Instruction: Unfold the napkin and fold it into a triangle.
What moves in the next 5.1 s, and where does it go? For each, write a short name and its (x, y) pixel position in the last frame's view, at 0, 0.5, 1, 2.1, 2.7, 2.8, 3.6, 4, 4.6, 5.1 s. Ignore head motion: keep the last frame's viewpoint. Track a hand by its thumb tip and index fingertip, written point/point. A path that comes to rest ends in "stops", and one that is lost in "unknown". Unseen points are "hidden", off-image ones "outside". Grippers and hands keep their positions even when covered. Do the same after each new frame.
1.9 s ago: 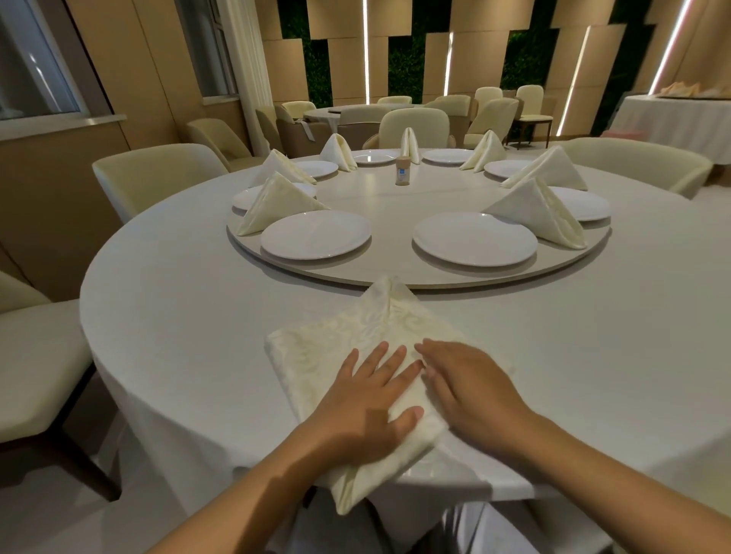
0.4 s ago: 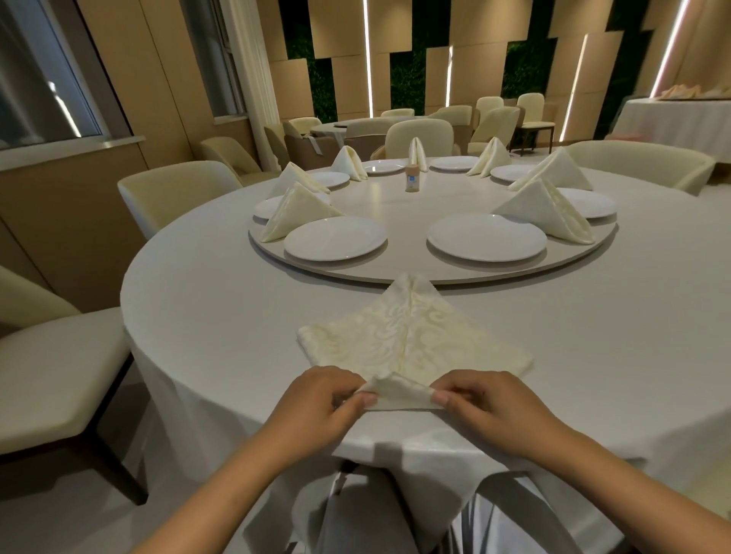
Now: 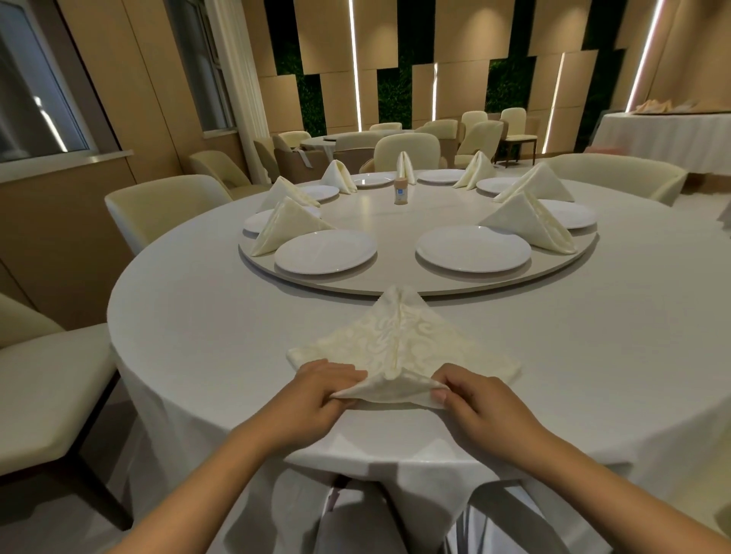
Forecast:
cream patterned cloth napkin: (399, 348) (429, 394) (402, 409) (400, 405) (408, 407) (405, 404) (406, 389) (407, 395) (402, 390) (406, 365)
left hand: (356, 391)/(365, 400) (386, 355)/(393, 360) (367, 350)/(363, 358) (336, 374)/(323, 342) (420, 334)/(422, 309) (422, 337)/(424, 312) (399, 347)/(414, 327) (399, 347)/(410, 326) (347, 347)/(337, 345) (333, 350)/(347, 342)
right hand: (434, 389)/(437, 404) (453, 324)/(442, 335) (425, 318)/(432, 331) (395, 328)/(378, 313) (436, 344)/(436, 317) (438, 348)/(440, 319) (418, 426)/(383, 395) (445, 455)/(402, 442) (461, 347)/(467, 352) (475, 323)/(465, 324)

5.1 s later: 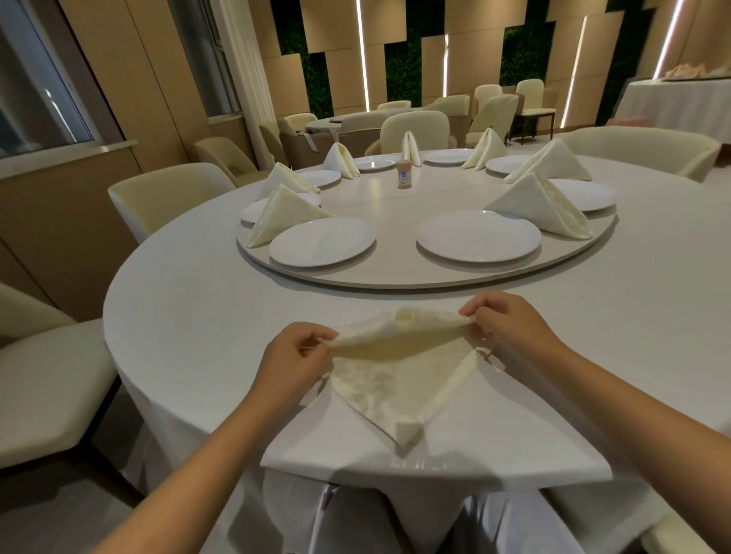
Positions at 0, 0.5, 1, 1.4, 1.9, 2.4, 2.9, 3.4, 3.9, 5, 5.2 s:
cream patterned cloth napkin: (400, 366) (394, 376) (406, 371) (400, 375) (398, 374) (398, 372) (398, 379) (391, 379) (396, 381) (386, 361) (392, 373)
left hand: (322, 350)/(336, 342) (328, 371)/(337, 353) (441, 369)/(427, 322) (440, 385)/(425, 331) (440, 382)/(425, 331) (439, 383)/(423, 331) (374, 350)/(365, 319) (335, 353)/(325, 321) (369, 349)/(357, 341) (396, 413)/(416, 375) (387, 407)/(409, 386)
right hand: (475, 320)/(465, 321) (465, 355)/(463, 351) (463, 360)/(460, 354) (490, 330)/(484, 320) (440, 339)/(428, 310) (471, 340)/(476, 309) (388, 348)/(371, 325) (390, 348)/(373, 323) (421, 339)/(426, 339) (419, 369)/(409, 366) (394, 347)/(370, 337)

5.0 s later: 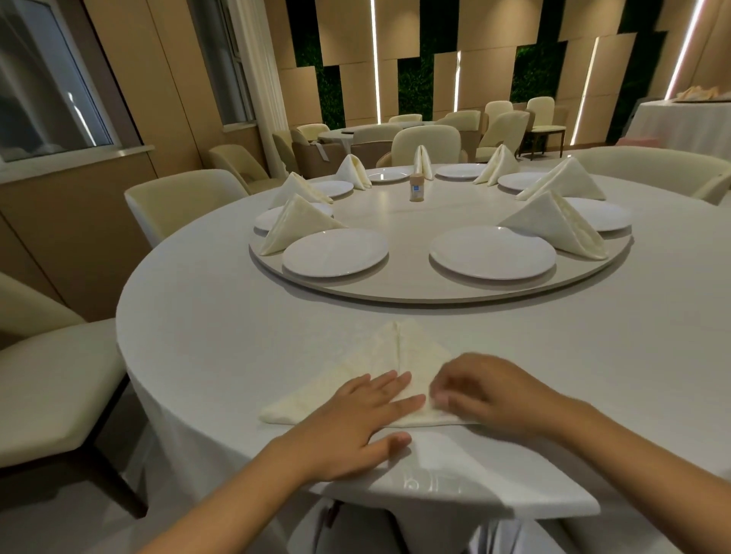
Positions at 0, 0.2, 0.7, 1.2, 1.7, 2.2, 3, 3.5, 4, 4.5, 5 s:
cream patterned cloth napkin: (400, 377) (405, 389) (409, 393) (397, 388) (352, 375) (350, 377) (349, 374) (344, 371) (348, 383) (342, 370) (365, 360)
left hand: (410, 432)/(430, 393) (401, 425)/(423, 404) (416, 434)/(414, 407) (426, 428)/(425, 427) (307, 374)/(320, 385) (313, 364)/(310, 370) (320, 353)/(311, 321) (368, 374)/(358, 337) (330, 359)/(323, 332) (324, 396)/(339, 371) (348, 346)/(336, 355)
right hand: (434, 387)/(423, 384) (408, 363)/(383, 351) (418, 350)/(396, 335) (420, 352)/(398, 337) (431, 369)/(419, 379) (402, 371)/(405, 362) (399, 356)/(402, 357) (383, 384)/(374, 349) (387, 385)/(375, 349) (375, 397)/(366, 363) (406, 348)/(401, 364)

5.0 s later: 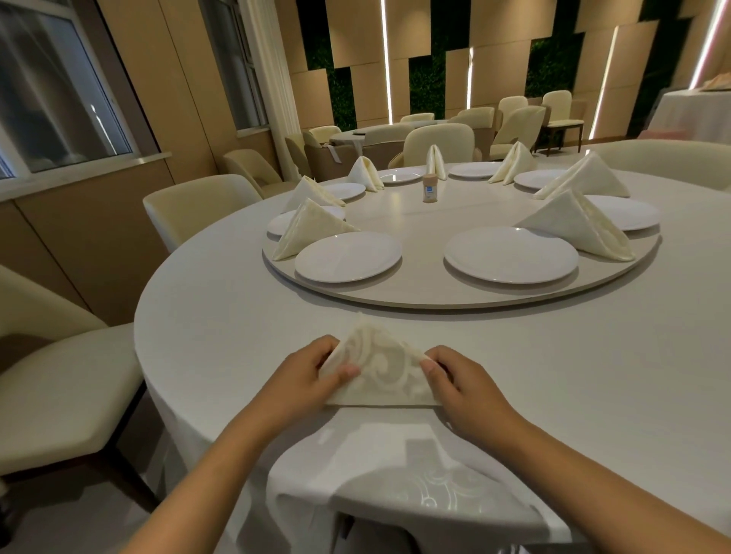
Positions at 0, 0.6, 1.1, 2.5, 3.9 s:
cream patterned cloth napkin: (379, 369) (399, 387) (386, 387) (440, 273) (429, 253)
left hand: (361, 355)/(350, 364) (399, 370)/(393, 333) (360, 391)/(353, 353) (426, 242)/(434, 241) (425, 219)/(422, 205)
right hand: (422, 357)/(417, 373) (429, 366)/(421, 353) (421, 381)/(410, 346) (448, 284)/(457, 278) (423, 260)/(440, 252)

